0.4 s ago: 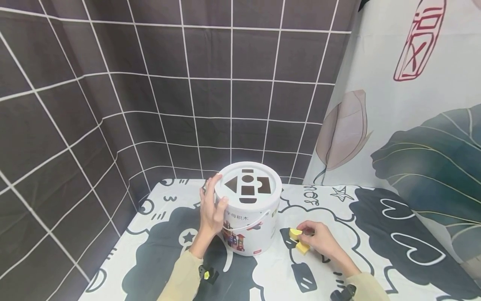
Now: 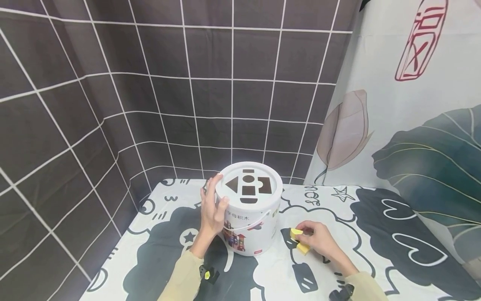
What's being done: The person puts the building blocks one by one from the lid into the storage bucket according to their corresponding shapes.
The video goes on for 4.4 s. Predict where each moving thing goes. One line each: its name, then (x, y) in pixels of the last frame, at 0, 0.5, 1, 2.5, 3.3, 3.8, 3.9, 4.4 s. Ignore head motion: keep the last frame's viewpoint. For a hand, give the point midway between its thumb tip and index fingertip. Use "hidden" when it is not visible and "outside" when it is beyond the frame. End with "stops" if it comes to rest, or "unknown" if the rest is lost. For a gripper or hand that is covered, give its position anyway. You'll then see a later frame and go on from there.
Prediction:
yellow half-round block: (296, 234) (299, 224) (304, 205) (259, 186) (248, 196) hidden hidden hidden
right hand: (300, 235) (303, 225) (309, 206) (264, 188) (252, 197) (290, 190) (300, 194) (317, 225)

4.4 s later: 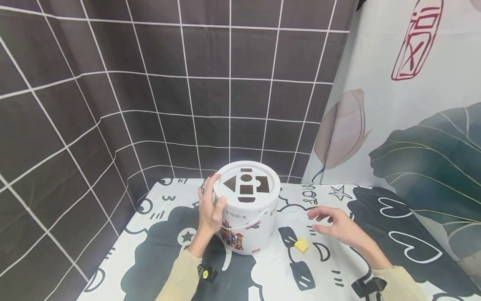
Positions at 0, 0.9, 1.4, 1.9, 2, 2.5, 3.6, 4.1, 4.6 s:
yellow cube block: (301, 246) (301, 246) (301, 246) (301, 246) (300, 247) (300, 240) (302, 203) (295, 191) hidden
right hand: (314, 223) (308, 245) (306, 248) (303, 249) (303, 249) (305, 243) (308, 206) (301, 193) unknown

